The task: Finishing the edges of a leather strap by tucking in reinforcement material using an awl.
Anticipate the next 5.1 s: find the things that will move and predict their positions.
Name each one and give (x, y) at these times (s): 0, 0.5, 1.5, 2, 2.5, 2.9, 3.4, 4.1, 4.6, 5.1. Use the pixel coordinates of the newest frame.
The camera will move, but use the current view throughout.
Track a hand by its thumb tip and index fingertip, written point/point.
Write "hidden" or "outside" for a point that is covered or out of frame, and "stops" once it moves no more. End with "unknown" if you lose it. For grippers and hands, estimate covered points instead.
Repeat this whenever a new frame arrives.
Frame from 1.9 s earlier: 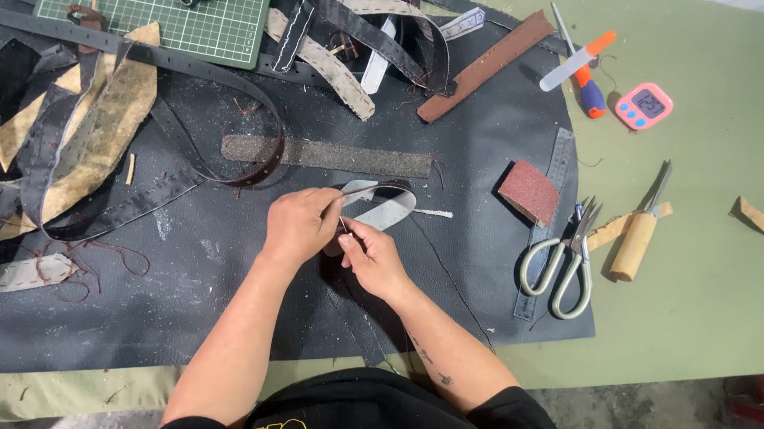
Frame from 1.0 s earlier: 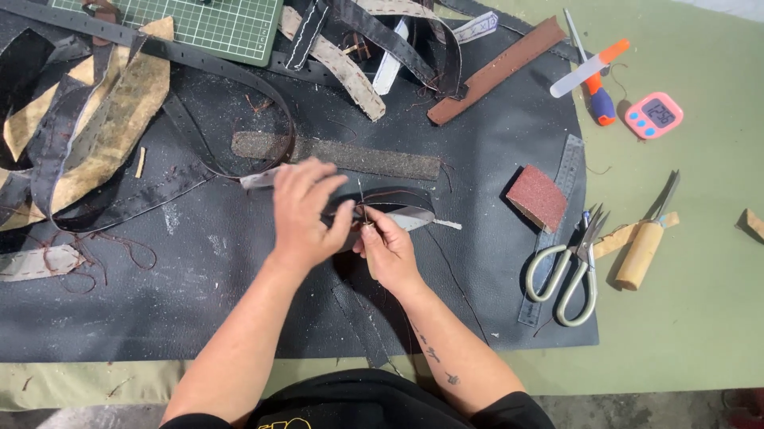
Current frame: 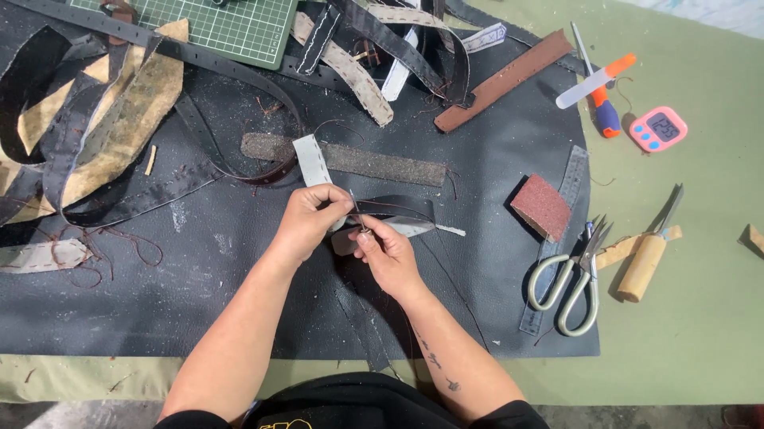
long dark red thread: (388, 204) (370, 205) (367, 205) (361, 207) (356, 214) (358, 212) (354, 198) (382, 204) (383, 206) (374, 201)
left hand: (349, 202)/(351, 210) (341, 194)/(346, 193) (345, 196)/(341, 178) (355, 215)/(352, 180) (345, 202)/(343, 183) (340, 188)/(333, 185) (343, 189)/(337, 177) (359, 203)/(362, 202) (356, 198)/(359, 199) (339, 188)/(343, 189)

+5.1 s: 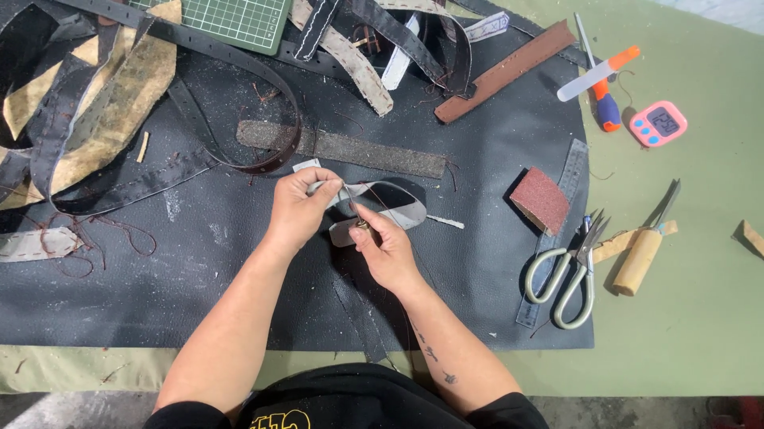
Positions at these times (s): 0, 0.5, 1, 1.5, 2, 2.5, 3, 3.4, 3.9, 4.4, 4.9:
black and grey leather strap: (380, 194) (379, 192) (382, 194) (377, 184) (375, 175) (374, 177) (375, 176) (370, 183) (371, 170) (375, 177) (367, 162)
wooden-handled stitching awl: (363, 226) (362, 229) (366, 225) (364, 235) (360, 226) (361, 226) (360, 227) (361, 231) (367, 221) (370, 219) (498, 237)
long dark red thread: (372, 193) (365, 191) (368, 188) (357, 187) (357, 182) (357, 181) (357, 183) (362, 183) (360, 179) (361, 189) (406, 181)
right hand: (354, 230)/(355, 206) (357, 231)/(352, 210) (359, 230)/(360, 208) (358, 231)/(349, 212) (356, 233)/(354, 209) (357, 233)/(352, 207) (358, 234)/(355, 205) (355, 240)/(351, 211) (361, 227)/(363, 202) (362, 224)/(365, 201) (500, 214)/(496, 182)

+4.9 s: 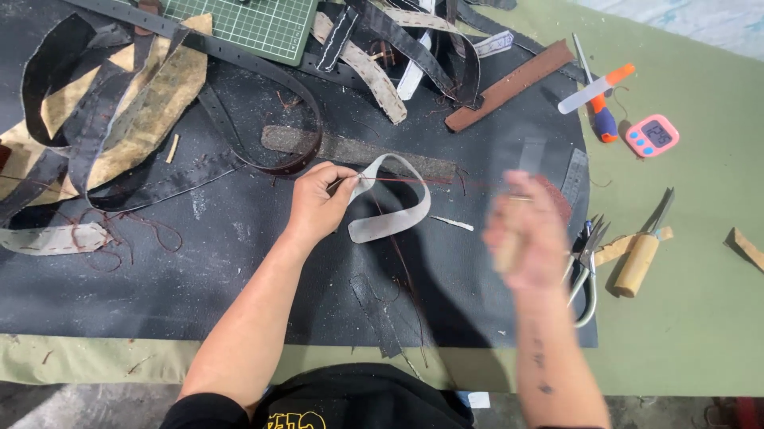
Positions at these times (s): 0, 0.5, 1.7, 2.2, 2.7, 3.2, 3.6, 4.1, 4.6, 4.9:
black and grey leather strap: (388, 164) (382, 163) (385, 155) (360, 180) (344, 169) (342, 160) (358, 165) (368, 165) stops
wooden-handled stitching awl: (513, 232) (760, 361) (621, 279) (439, 224) (410, 221) (401, 226) (402, 227) (418, 224) (435, 220) (421, 226)
long dark red thread: (424, 182) (418, 191) (465, 278) (508, 238) stops
left hand: (353, 176)/(359, 176) (335, 168)/(341, 165) (328, 172)/(337, 168) (311, 161)/(322, 155) (304, 154)/(305, 148) (303, 156)/(289, 149) (323, 165)/(321, 162) (345, 174)/(341, 164) (342, 168)/(339, 155) (338, 168)/(343, 156)
right hand: (516, 211)/(511, 182) outside (602, 286)/(601, 238) (418, 228)/(421, 189) (389, 222)/(392, 202) (383, 230)/(384, 211) (384, 228)/(385, 209) (393, 223)/(415, 194) (412, 214)/(423, 188) (401, 223)/(414, 193)

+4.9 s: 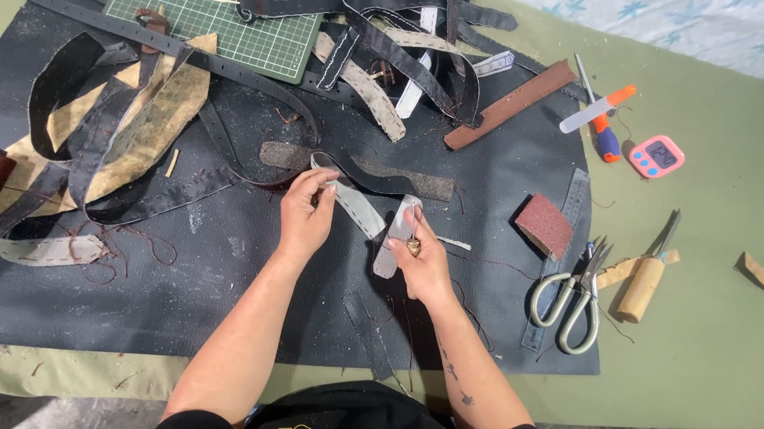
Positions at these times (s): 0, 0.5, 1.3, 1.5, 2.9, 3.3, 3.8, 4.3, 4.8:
black and grey leather strap: (364, 182) (365, 179) (342, 210) (345, 216) (349, 202) (344, 207) (354, 206) stops
wooden-handled stitching awl: (414, 245) (424, 241) (370, 288) (388, 267) (393, 243) (392, 242) (387, 243) (381, 243) (377, 246)
left hand: (332, 186)/(337, 174) (338, 189)/(341, 178) (338, 194)/(326, 177) (341, 201)/(326, 173) (357, 212)/(339, 165) (341, 195)/(332, 176) (354, 204)/(359, 193) stops
right hand: (394, 242)/(408, 212) (406, 233)/(418, 207) (341, 294)/(338, 265) (365, 262)/(373, 231) (382, 249)/(391, 217) (385, 256)/(391, 225) (380, 252)/(384, 219) (377, 253)/(380, 223) (375, 254)/(375, 225)

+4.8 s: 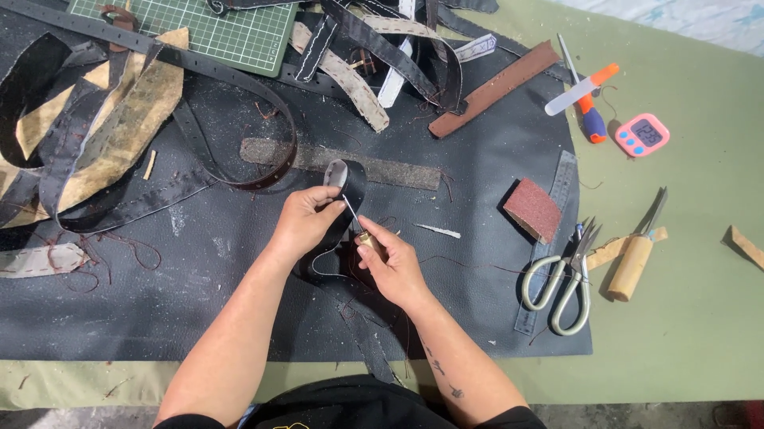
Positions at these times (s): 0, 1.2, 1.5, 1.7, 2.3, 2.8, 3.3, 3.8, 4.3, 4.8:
black and grey leather strap: (344, 197) (350, 196) (350, 197) (353, 199) (372, 193) (340, 185) (351, 217) (319, 223) (317, 203) (311, 192)
wooden-handled stitching awl: (364, 240) (365, 243) (363, 244) (365, 244) (401, 226) (415, 226) (382, 240) (379, 240) (376, 241) (364, 250)
long dark red thread: (466, 265) (466, 265) (466, 265) (466, 265) (466, 265) (466, 265) (466, 265) (466, 265) (466, 265) (366, 227)
left hand: (341, 203)/(346, 191) (346, 204)/(352, 201) (346, 205)/(354, 201) (351, 209)/(359, 206) (346, 218)/(356, 204) (261, 168)/(261, 152) (319, 219)/(349, 194) (253, 176)/(313, 166) (278, 168)/(249, 174) (354, 207)/(352, 198)
right hand: (363, 247)/(361, 218) (362, 250)/(361, 222) (361, 251)/(360, 220) (362, 249)/(361, 219) (392, 230)/(398, 204) (408, 224)/(410, 201) (369, 243)/(370, 229) (372, 243)/(364, 232) (367, 244)/(362, 231) (360, 251)/(349, 242)

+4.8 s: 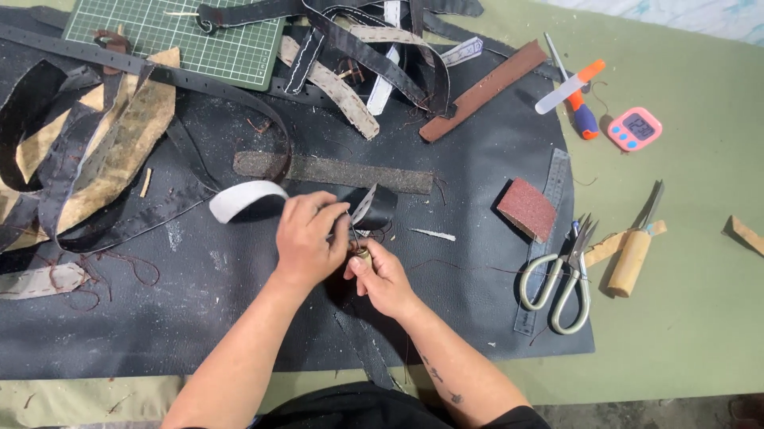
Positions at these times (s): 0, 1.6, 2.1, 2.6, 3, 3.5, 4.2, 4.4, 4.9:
black and grey leather strap: (304, 200) (342, 237) (464, 195) (449, 188) (400, 219) (399, 213) (399, 215) (400, 214) (381, 219)
wooden-handled stitching awl: (361, 255) (385, 240) (459, 241) (437, 248) (373, 236) (368, 241) (364, 244) (365, 242) (353, 252)
long dark red thread: (358, 232) hidden hidden (360, 248) (206, 326) (206, 326) (350, 222) (350, 225) (328, 219)
right hand: (356, 256)/(346, 247) (384, 234)/(372, 229) (487, 207)/(476, 196) (450, 213)/(445, 197) (373, 239)/(364, 224) (363, 240)/(356, 224) (357, 244)/(352, 229) (359, 243)/(353, 227) (346, 255)/(339, 240)

